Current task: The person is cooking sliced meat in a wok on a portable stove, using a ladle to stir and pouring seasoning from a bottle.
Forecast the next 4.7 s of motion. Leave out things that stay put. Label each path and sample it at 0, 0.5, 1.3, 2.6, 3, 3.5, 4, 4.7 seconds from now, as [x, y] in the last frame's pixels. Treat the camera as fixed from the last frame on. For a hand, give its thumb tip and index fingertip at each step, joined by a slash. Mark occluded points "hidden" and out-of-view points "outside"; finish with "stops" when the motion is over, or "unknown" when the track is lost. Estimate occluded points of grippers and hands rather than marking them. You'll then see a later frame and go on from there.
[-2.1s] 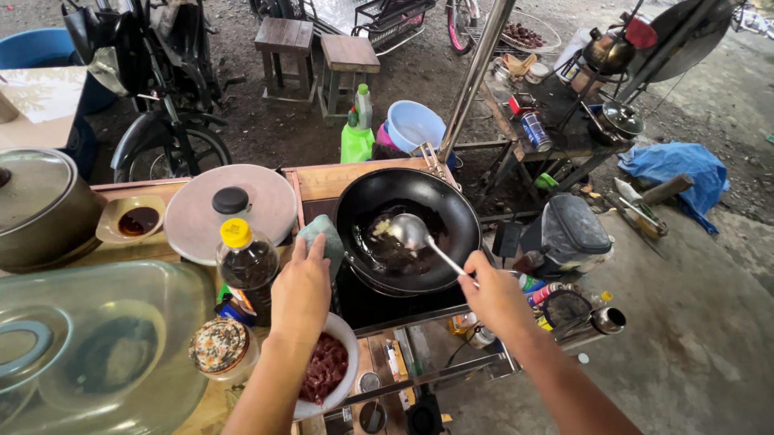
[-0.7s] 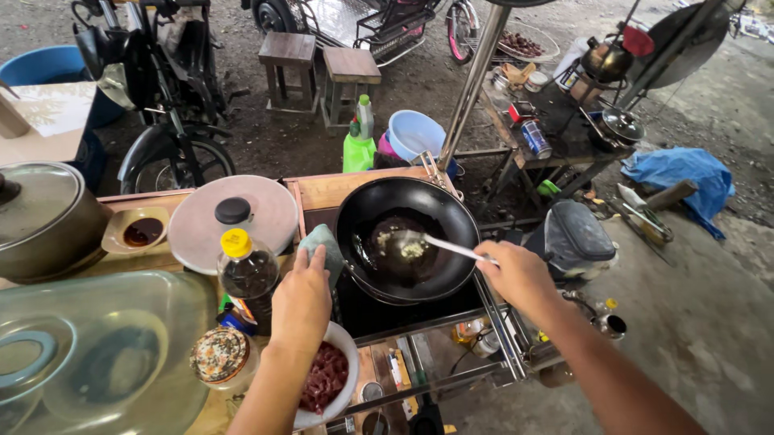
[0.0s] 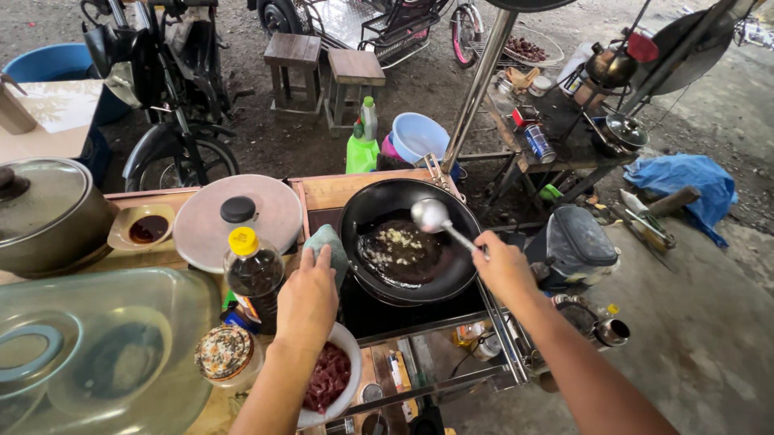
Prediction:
metal ladle: [450, 230] [432, 244] [430, 253] [455, 246] [467, 231] [447, 226] [425, 243] [439, 279]
right hand: [475, 251]/[478, 243] [458, 272]/[462, 264] [477, 271]/[479, 264] [494, 275]/[494, 268] [499, 259]/[501, 255] [476, 250]/[479, 247] [471, 266]/[463, 253] [495, 305]/[491, 293]

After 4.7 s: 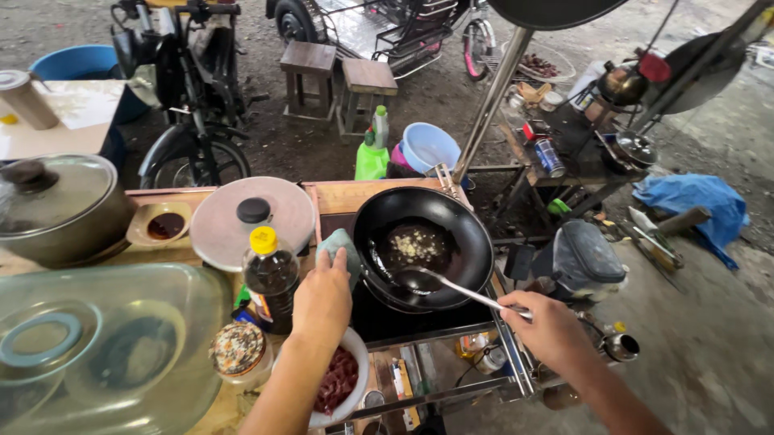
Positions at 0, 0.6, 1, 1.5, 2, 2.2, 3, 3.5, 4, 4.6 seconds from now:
metal ladle: [449, 284] [443, 254] [425, 244] [416, 258] [463, 245] [457, 234] [462, 251] [419, 252] [428, 266] [479, 240]
right hand: [504, 312]/[500, 300] [486, 271]/[484, 271] [460, 265]/[459, 263] [462, 289]/[460, 285] [491, 272]/[491, 270] [486, 264]/[487, 259] [513, 278]/[512, 267] [466, 280]/[464, 275] [475, 293]/[472, 288] [518, 265]/[519, 257]

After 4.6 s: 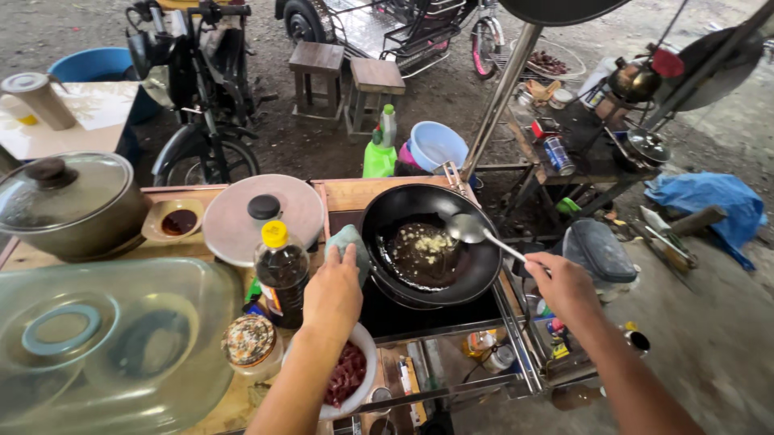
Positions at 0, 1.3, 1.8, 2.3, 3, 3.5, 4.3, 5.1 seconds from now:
metal ladle: [489, 238] [458, 243] [491, 244] [450, 236] [433, 274] [489, 266] [471, 233] [433, 263]
right hand: [529, 263]/[529, 255] [494, 278]/[493, 269] [520, 272]/[520, 267] [483, 270]/[486, 260] [492, 306]/[487, 299] [545, 299]/[543, 287] [499, 259]/[499, 255] [478, 295]/[473, 290]

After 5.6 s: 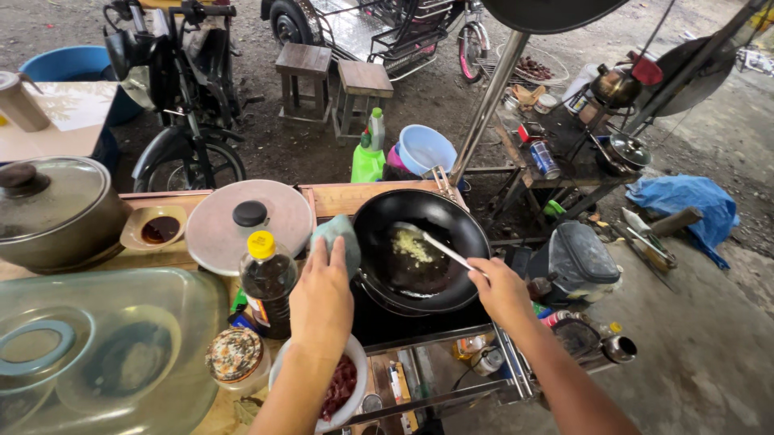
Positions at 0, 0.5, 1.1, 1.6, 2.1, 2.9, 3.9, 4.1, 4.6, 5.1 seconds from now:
metal ladle: [433, 242] [460, 275] [459, 244] [446, 252] [462, 238] [450, 262] [448, 245] [437, 247] [432, 241] [453, 248]
teal cloth: [336, 242] [335, 248] [330, 262] [328, 260] [312, 250] outside stops
dark sauce bottle with yellow cap: [269, 284] [269, 284] [269, 284] [269, 284] [269, 284] [269, 284] [42, 248] outside [54, 271] [57, 275]
left hand: [333, 281]/[338, 239] [334, 285]/[330, 253] [329, 286]/[320, 260] [328, 285]/[320, 260] [294, 316]/[287, 268] [250, 274]/[215, 233] [13, 154]/outside outside [46, 194]/outside [63, 182]/outside
right hand: [474, 271]/[474, 261] [517, 309]/[516, 296] [499, 271]/[498, 261] [488, 283]/[486, 271] [519, 307]/[518, 286] [501, 313]/[500, 295] [492, 290]/[505, 259] [479, 289]/[492, 255] [475, 281]/[482, 258] [495, 290]/[497, 275]

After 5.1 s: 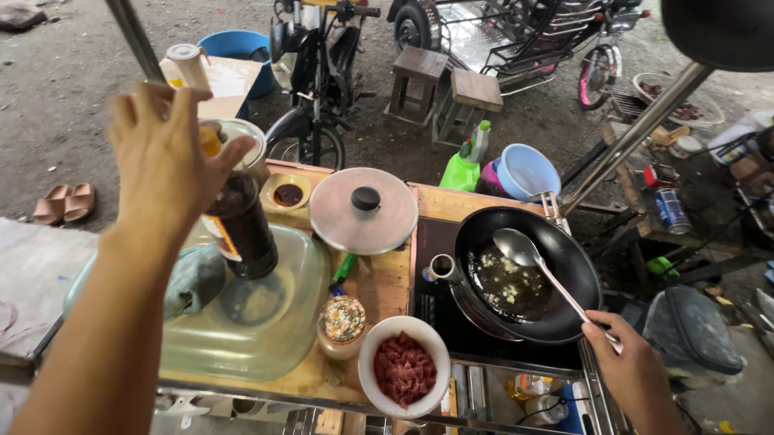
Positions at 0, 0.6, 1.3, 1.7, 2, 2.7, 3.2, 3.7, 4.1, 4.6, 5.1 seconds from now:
metal ladle: [547, 272] [574, 307] [545, 298] [553, 276] [531, 268] [563, 280] [560, 269] [539, 275] [561, 270] [548, 281] [558, 279]
teal cloth: [193, 278] [193, 278] [361, 266] [436, 266] [440, 267] [437, 260] stops
left hand: [250, 139]/[203, 96] [190, 270]/[172, 261] [343, 272]/[332, 261] [423, 266]/[413, 262] [426, 270]/[419, 248] [429, 275]/[424, 251] [431, 275]/[425, 251] stops
right hand: [587, 327]/[591, 313] [629, 370]/[631, 355] [598, 357]/[598, 346] [591, 324]/[594, 316] [563, 310]/[565, 301] [607, 328]/[608, 317] [582, 301]/[584, 297] [568, 317]/[569, 309] [590, 316]/[593, 310] [608, 329]/[606, 319] [594, 312]/[591, 308]

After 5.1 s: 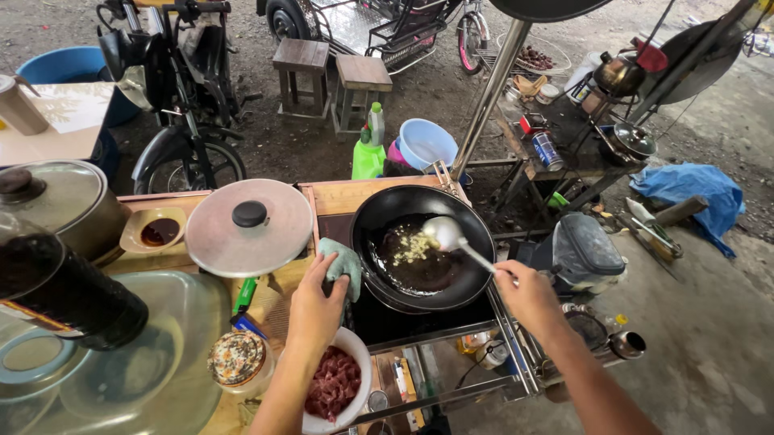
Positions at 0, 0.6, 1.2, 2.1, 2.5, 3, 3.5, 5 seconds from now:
metal ladle: [466, 248] [448, 263] [436, 253] [473, 269] [476, 226] [451, 260] [472, 226] [434, 247]
teal cloth: [340, 265] [340, 264] [344, 262] [194, 399] outside outside outside hidden
white bowl of sliced meat: [331, 381] [331, 381] [331, 381] [331, 381] [331, 381] [330, 377] [334, 388] [403, 212]
left hand: [345, 277]/[333, 253] [345, 278]/[333, 254] [347, 277]/[336, 255] [153, 401]/[131, 365] [13, 423]/outside [317, 410]/[296, 385] [308, 415]/[295, 382] [385, 217]/[376, 190]
right hand: [501, 270]/[499, 267] [502, 298]/[497, 286] [485, 283]/[485, 270] [521, 318]/[524, 298] [511, 292]/[514, 272] [499, 316]/[499, 298] [500, 260]/[501, 250] [484, 306]/[472, 278]

